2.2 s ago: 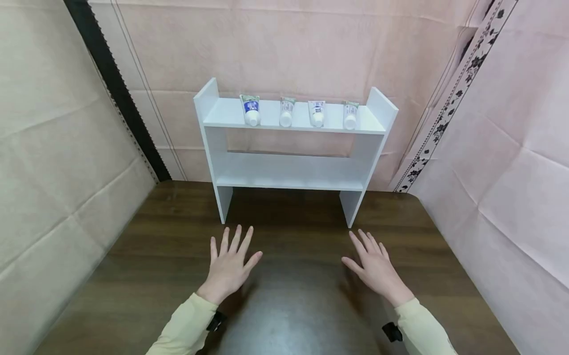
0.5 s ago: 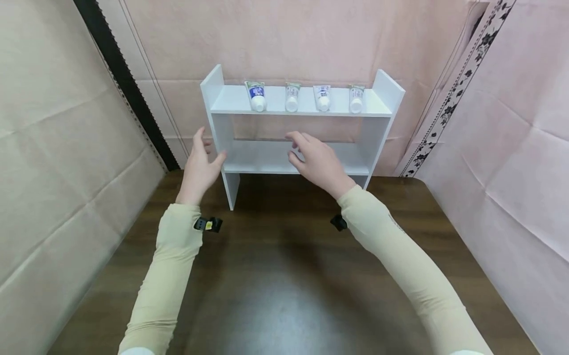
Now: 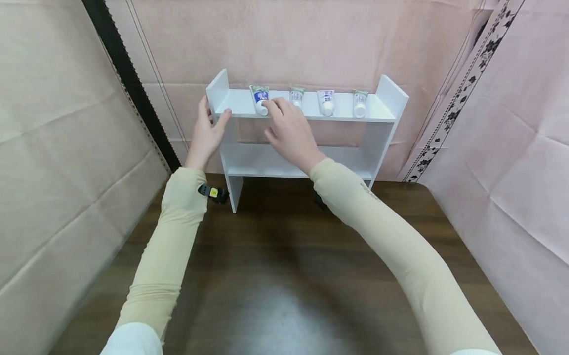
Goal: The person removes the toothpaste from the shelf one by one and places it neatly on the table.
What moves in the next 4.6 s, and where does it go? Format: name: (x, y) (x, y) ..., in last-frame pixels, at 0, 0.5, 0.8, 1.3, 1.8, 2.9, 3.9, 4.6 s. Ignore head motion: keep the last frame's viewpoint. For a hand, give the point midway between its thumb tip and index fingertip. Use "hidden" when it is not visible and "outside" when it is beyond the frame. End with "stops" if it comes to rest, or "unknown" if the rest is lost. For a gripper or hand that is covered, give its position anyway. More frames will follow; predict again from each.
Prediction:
blue and green Crest toothpaste tube: (260, 98) (260, 100) (258, 100) (260, 102) (261, 115) (276, 207) (268, 245) (267, 253)
right hand: (264, 114) (257, 107) (254, 105) (252, 112) (261, 122) (279, 211) (267, 259) (263, 261)

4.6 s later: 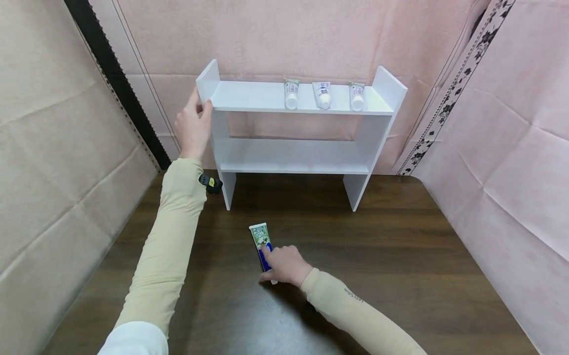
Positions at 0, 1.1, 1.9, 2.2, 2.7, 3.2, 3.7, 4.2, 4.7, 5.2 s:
slim white and green toothpaste tube: (292, 93) (291, 93) (283, 97) (283, 100) (287, 108) (296, 128) (299, 159) (308, 204) (314, 233) (309, 240)
right hand: (259, 260) (286, 102) (287, 101) (284, 104) (289, 114) (298, 131) (303, 161) (309, 204) (314, 235) (309, 249)

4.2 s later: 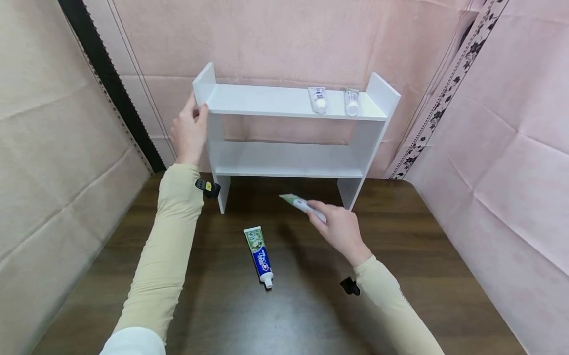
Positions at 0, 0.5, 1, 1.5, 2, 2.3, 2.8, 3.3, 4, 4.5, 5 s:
slim white and green toothpaste tube: (304, 207) (310, 237) (304, 243) stops
white toothpaste tube with blue lettering: (318, 99) (318, 99) (318, 99) (318, 99) (318, 99) (318, 99) (318, 98) (314, 99) (314, 108) (321, 117) (327, 144)
right hand: (305, 208) (309, 239) (305, 252) (306, 248) (309, 180) (312, 130) (314, 108) (312, 100) (313, 115) (318, 127) (326, 153)

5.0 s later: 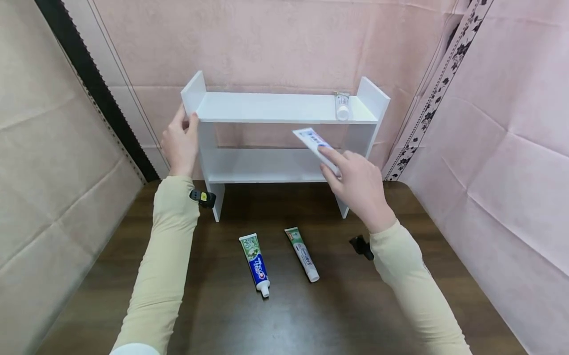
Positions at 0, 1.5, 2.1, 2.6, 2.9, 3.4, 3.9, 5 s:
white toothpaste tube with blue lettering: (319, 149) (334, 244) (336, 249) stops
slim white and green toothpaste tube: (342, 105) (342, 105) (342, 105) (341, 103) (340, 106) (341, 109) (347, 118) (371, 219)
right hand: (319, 158) (333, 255) (344, 147) (331, 107) (340, 109) (339, 107) (346, 117) (371, 220)

